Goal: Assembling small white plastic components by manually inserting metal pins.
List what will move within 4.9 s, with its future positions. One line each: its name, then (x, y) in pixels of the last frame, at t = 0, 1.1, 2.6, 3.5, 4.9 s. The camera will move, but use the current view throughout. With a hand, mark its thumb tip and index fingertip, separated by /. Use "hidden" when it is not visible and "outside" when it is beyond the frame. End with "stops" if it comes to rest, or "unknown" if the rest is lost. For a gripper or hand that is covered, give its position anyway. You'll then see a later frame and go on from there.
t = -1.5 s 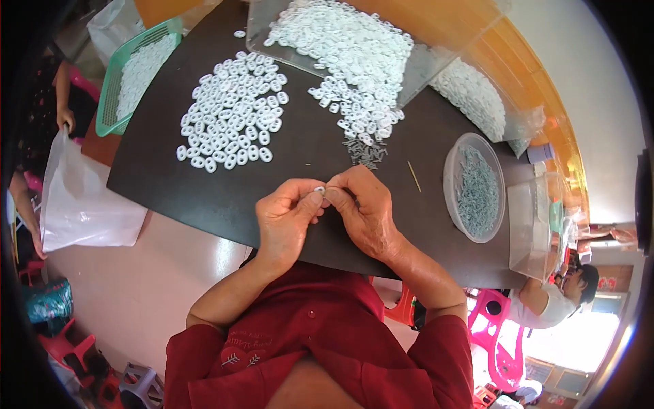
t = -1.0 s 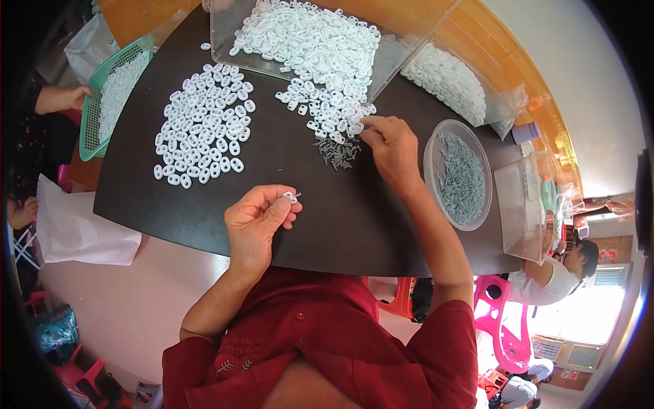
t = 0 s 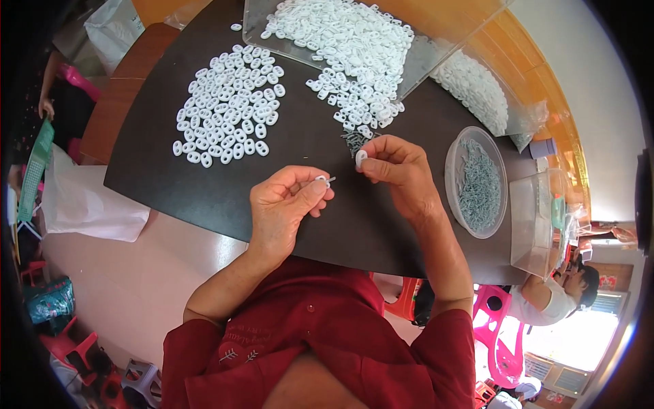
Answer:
small white plastic insert: (322, 181) (320, 183) (321, 185) (328, 190) (319, 198)
white oval two-hole plastic shell: (361, 160) (331, 179) (329, 180) (330, 182) (322, 192)
left hand: (321, 181)/(325, 175) (323, 185)/(325, 181) (322, 187)/(325, 166) (323, 188)/(328, 171) (311, 195)/(316, 173)
right hand: (365, 163)/(363, 152) (339, 186)/(335, 171) (337, 191)/(331, 176) (331, 193)/(336, 174) (320, 201)/(325, 185)

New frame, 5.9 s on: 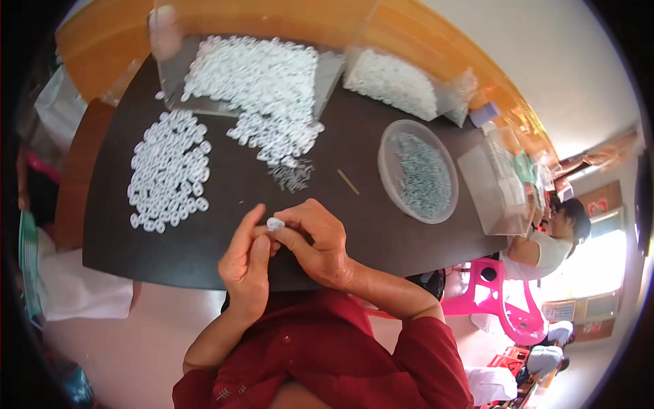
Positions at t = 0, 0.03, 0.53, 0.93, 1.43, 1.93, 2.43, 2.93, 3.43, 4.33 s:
small white plastic insert: hidden hidden hidden hidden hidden (281, 193) (277, 204) (272, 216) stops
left hand: (261, 235)/(262, 213) (264, 238)/(265, 213) (401, 289)/(409, 274) (467, 343)/(463, 328) (251, 193)/(255, 189) (277, 198)/(275, 188) (274, 209)/(279, 210) (275, 218)/(276, 207) (276, 216)/(276, 212) (269, 214)/(273, 213)
right hand: (283, 225)/(282, 217) (289, 222)/(287, 215) (441, 56)/(450, 49) (350, 136)/(345, 130) (305, 160)/(306, 154) (289, 195)/(290, 193) (331, 164)/(330, 157) (322, 166)/(324, 166) (320, 171)/(320, 163) (283, 216)/(281, 198)

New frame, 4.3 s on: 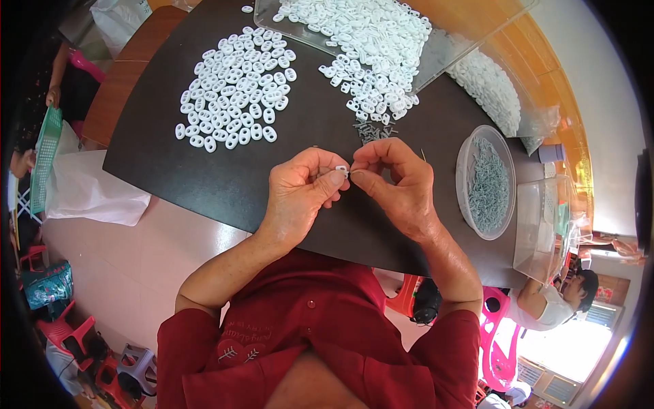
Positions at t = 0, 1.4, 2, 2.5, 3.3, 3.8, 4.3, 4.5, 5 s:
small white plastic insert: (341, 171) (331, 161) (336, 167) (342, 164) (337, 167) (334, 169) stops
small grey metal spring pin: (350, 172) (341, 160) (346, 167) (351, 162) (346, 164) (342, 166) (341, 167) (341, 168) hidden
white oval two-hole plastic shell: hidden hidden (413, 116) (366, 155) (351, 162) (351, 161) (348, 159) stops
left hand: (343, 170)/(346, 169) (332, 161)/(334, 158) (336, 168)/(340, 164) (343, 167)/(348, 154) (336, 169)/(344, 160) (336, 173)/(340, 161) (335, 172)/(340, 162) (335, 173)/(340, 163) (336, 175)/(337, 155)
right hand: (356, 176)/(360, 157) (412, 123)/(411, 115) (415, 120)/(415, 111) (373, 155)/(367, 142) (359, 164)/(351, 152) (359, 160)/(353, 148) (358, 159)/(352, 150) (356, 160)/(350, 151) (354, 163)/(347, 152)

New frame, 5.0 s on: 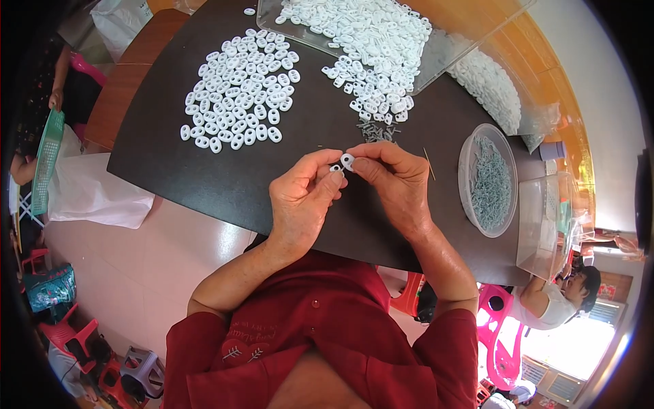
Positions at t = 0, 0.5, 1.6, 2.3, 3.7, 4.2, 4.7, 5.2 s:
small white plastic insert: (335, 170) (334, 171) (335, 170) (339, 175) (338, 186) (336, 188) (334, 188) (343, 190)
white oval two-hole plastic shell: (347, 161) (342, 166) (342, 164) (344, 169) (338, 177) (333, 181) (335, 177) (340, 180)
left hand: (341, 175)/(341, 155) (339, 175)/(340, 153) (338, 172)/(339, 150) (334, 174)/(339, 159) (330, 181)/(333, 164) (325, 184)/(330, 172) (328, 184)/(330, 165) (340, 187)/(342, 170)
right hand: (358, 163)/(351, 152) (354, 167)/(348, 159) (350, 179)/(345, 160) (347, 179)/(351, 156) (338, 189)/(346, 162) (336, 188)/(343, 167) (345, 186)/(347, 168) (351, 178)/(347, 181)

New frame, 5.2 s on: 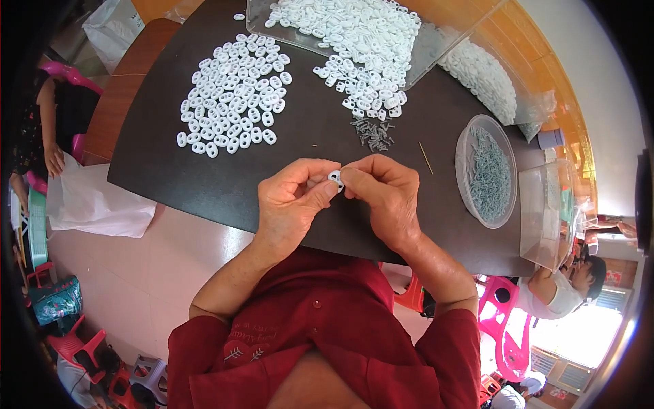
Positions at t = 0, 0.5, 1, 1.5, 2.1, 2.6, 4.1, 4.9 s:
small white plastic insert: (339, 187) (343, 176) (331, 172) hidden hidden hidden hidden hidden
white oval two-hole plastic shell: (336, 178) (343, 161) (342, 162) (345, 165) (334, 169) (340, 173) (340, 178) (340, 181)
wooden toothpick: (425, 157) (425, 157) (425, 157) (425, 157) (425, 157) hidden (357, 183) (357, 184)
left hand: (336, 185)/(337, 167) (338, 174)/(328, 141) (328, 171)/(330, 154) (336, 172)/(337, 157) (332, 171)/(330, 165) (336, 178)/(330, 170) (336, 184)/(331, 174) (336, 187)/(331, 176)
right hand: (347, 175)/(343, 178) (350, 155)/(343, 168) (353, 153)/(344, 164) (352, 153)/(348, 171) (382, 156)/(383, 156) (416, 157)/(422, 152) (370, 187)/(364, 180) (365, 187)/(360, 181)

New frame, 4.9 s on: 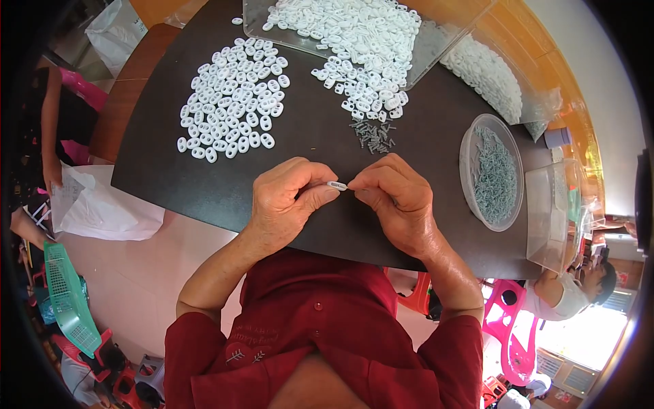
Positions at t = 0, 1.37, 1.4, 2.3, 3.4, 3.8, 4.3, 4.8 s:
small grey metal spring pin: hidden hidden hidden hidden (369, 174) (353, 183) (344, 178) (337, 181)
white oval two-hole plastic shell: (337, 185) (336, 186) (337, 186) (349, 188) (337, 155) (323, 144) stops
wooden toothpick: (354, 188) (355, 183) (357, 182) (418, 170) stops
left hand: (334, 190)/(328, 180) (334, 191)/(331, 182) (334, 190)/(331, 182) (347, 191)/(340, 186) (333, 161)/(327, 153) (346, 188)/(344, 185) (333, 185)/(330, 176) (326, 179)/(334, 177)
right hand: (363, 191)/(358, 185) (359, 190)/(351, 176) (361, 189)/(354, 174) (367, 190)/(362, 180) (381, 173)/(379, 172) (362, 185)/(359, 182) (354, 181)/(352, 178) (346, 184)/(344, 179)

